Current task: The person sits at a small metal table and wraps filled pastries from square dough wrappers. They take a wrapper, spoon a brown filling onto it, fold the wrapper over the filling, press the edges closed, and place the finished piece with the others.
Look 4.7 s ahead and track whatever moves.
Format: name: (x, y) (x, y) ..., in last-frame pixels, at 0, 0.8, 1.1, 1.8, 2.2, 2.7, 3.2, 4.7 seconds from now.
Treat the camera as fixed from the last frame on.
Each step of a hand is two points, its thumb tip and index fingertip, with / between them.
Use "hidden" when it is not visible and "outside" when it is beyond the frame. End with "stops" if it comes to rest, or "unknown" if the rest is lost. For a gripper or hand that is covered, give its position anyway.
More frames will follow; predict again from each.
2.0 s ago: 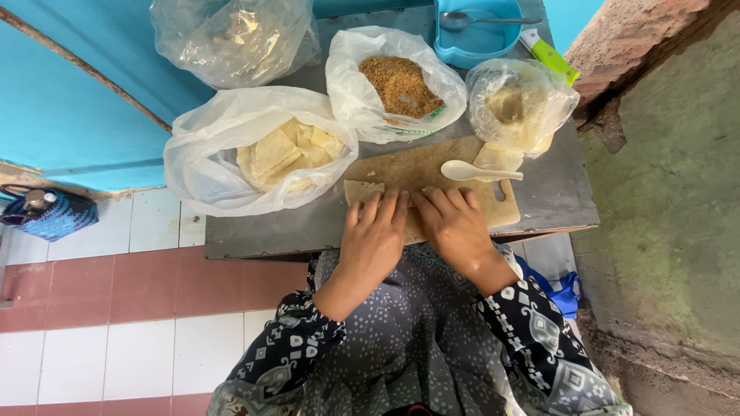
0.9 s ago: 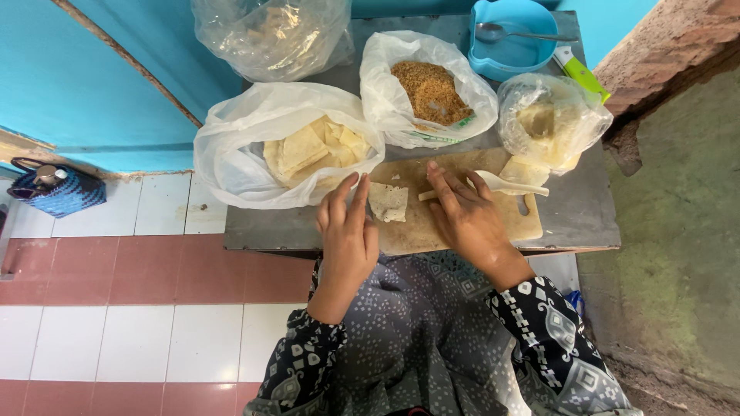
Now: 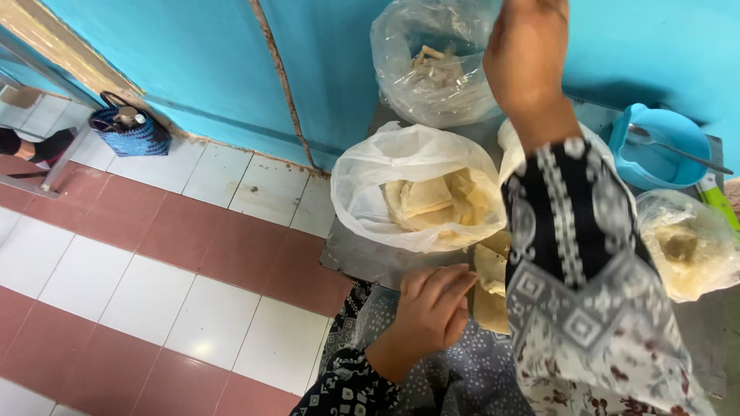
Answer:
pale dough wrapper: hidden (484, 200) (516, 250) (560, 294) (543, 290) (521, 290) (520, 302) hidden
left hand: (460, 299)/(468, 276) (447, 225)/(453, 207) (502, 245)/(499, 215) (550, 300)/(539, 278) (525, 294)/(530, 282) (507, 295)/(513, 277) (502, 303)/(505, 278) (527, 305)/(612, 267)
right hand: (491, 3)/outside (505, 184)/(533, 151) (564, 237)/(561, 205) (572, 301)/(605, 264) (526, 311)/(589, 265) (532, 307)/(568, 267) (545, 320)/(573, 282) (560, 314)/(598, 252)

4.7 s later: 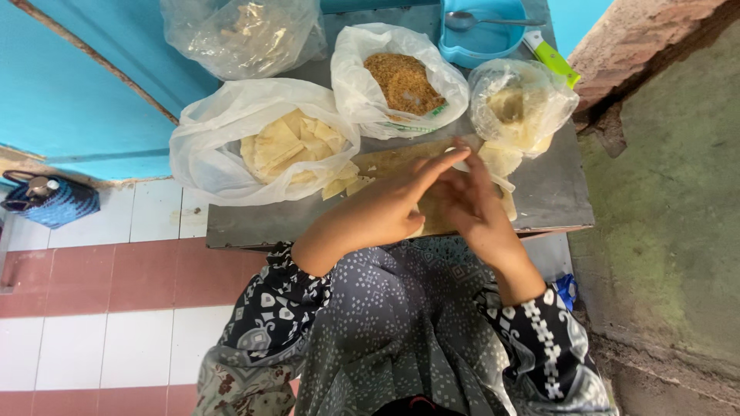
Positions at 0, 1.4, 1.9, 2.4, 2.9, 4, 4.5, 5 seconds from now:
white plastic spoon: (493, 176) (493, 176) (493, 176) (493, 176) (493, 176) (480, 137) (426, 92) (437, 105)
torn dough wrapper scrap: hidden (497, 161) (501, 151) (553, 153) stops
left hand: (417, 216)/(457, 152) (419, 200)/(417, 189) (418, 211)/(415, 203) (414, 225)/(412, 208) (415, 233)/(411, 210) (413, 233)/(411, 211) (422, 235)/(418, 213) (419, 237)/(416, 211)
right hand: (447, 212)/(460, 145) (447, 195)/(456, 155) (526, 139)/(513, 119) (498, 183)/(469, 166) (461, 210)/(434, 176) (503, 161)/(519, 101) (448, 99)/(447, 31) (464, 112)/(476, 51)

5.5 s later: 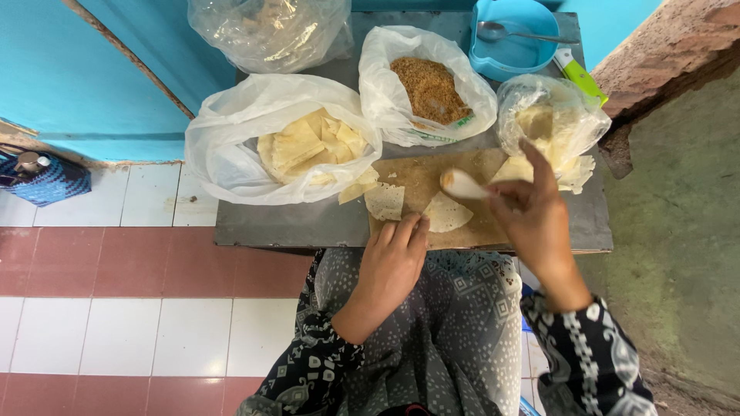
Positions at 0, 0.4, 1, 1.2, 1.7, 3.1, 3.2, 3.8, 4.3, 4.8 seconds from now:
white plastic spoon: (468, 187) (466, 219) (471, 212) (498, 193) (509, 199) stops
left hand: (425, 243)/(423, 219) (413, 234)/(415, 205) (417, 214)/(411, 207) (418, 217)/(409, 206) (421, 215)/(418, 197) (433, 224)/(436, 205) (430, 225)/(436, 207) (435, 234)/(437, 217) (436, 213)/(433, 212) (434, 216)/(428, 211)
right hand: (492, 200)/(526, 143) (485, 232)/(499, 185) (494, 226)/(509, 183) (511, 208)/(544, 159) (454, 214)/(485, 160) (457, 224)/(455, 182) (454, 227)/(449, 185) (448, 219)/(469, 175) (449, 212)/(468, 174) (444, 215)/(458, 170)

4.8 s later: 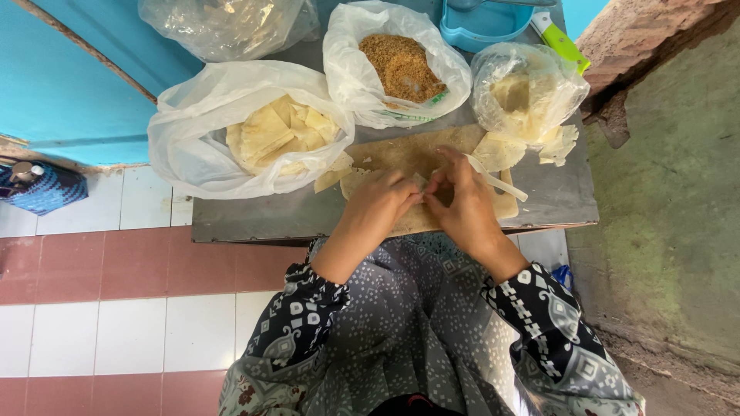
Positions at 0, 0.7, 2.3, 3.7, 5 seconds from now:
left hand: (418, 199)/(412, 195) (415, 195)/(408, 193) (407, 212)/(403, 186) (261, 197)/(244, 167) (292, 159)/(296, 152)
right hand: (428, 197)/(439, 150) (425, 196)/(433, 146) (433, 204)/(416, 171) (253, 21)/outside (357, 130)/(376, 81)

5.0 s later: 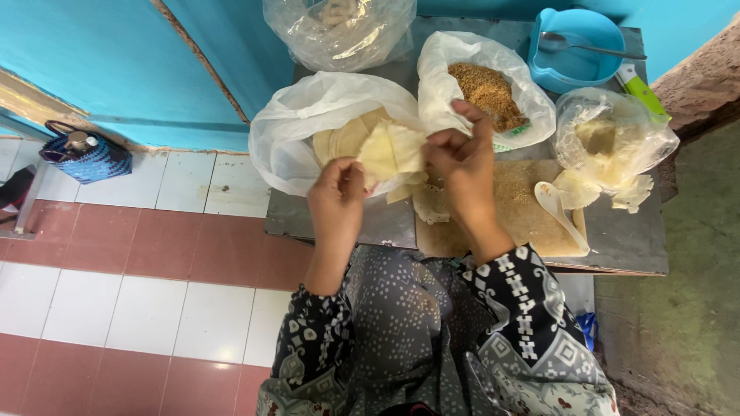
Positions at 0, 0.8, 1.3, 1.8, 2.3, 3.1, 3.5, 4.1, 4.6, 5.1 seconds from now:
white plastic spoon: (557, 210) (557, 210) (557, 210) (557, 210) (557, 210) (561, 209) (525, 135) (508, 113) (515, 198) (506, 234)
pale dough wrapper: (391, 153) (481, 221) (485, 226) stops
left hand: (360, 167)/(364, 161) (470, 258)/(481, 233) (462, 242)/(464, 218) (451, 231)/(454, 217) (448, 260)/(462, 233) (451, 235)/(447, 224) (457, 233)/(450, 231) (462, 239)/(459, 228) (455, 230)/(450, 219) (459, 226)/(456, 213)
right hand: (427, 149)/(455, 105) (506, 248)/(507, 216) (592, 173)/(585, 157) (509, 226)/(489, 204) (511, 239)/(492, 197) (574, 224)/(590, 200) (543, 146)/(547, 130) (525, 120)/(525, 102) (540, 212)/(550, 192) (528, 270)/(520, 247)

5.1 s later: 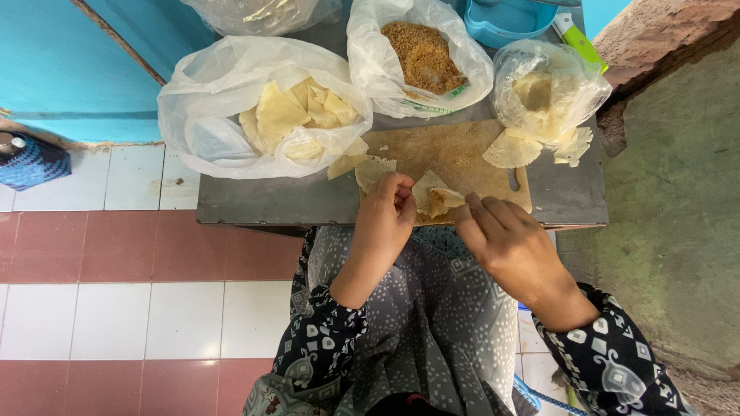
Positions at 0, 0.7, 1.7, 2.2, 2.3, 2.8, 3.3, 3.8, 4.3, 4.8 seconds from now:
white plastic spoon: (450, 200) (483, 160) (493, 153) stops
left hand: (412, 198)/(407, 184) (421, 199)/(418, 181) (422, 207)/(432, 194) (424, 201)/(426, 189) (423, 203)/(426, 192) (421, 219)/(421, 205) (422, 209)/(424, 200) (425, 200)/(420, 197) (423, 214)/(419, 206) (426, 198)/(416, 192)
right hand: (478, 235)/(468, 213) (501, 185)/(501, 166) (455, 195)/(457, 159) (443, 200)/(447, 169) (445, 199)/(445, 172) (451, 221)/(436, 193) (442, 201)/(468, 172) (433, 198)/(454, 162) (435, 209)/(440, 183) (434, 201)/(441, 175)

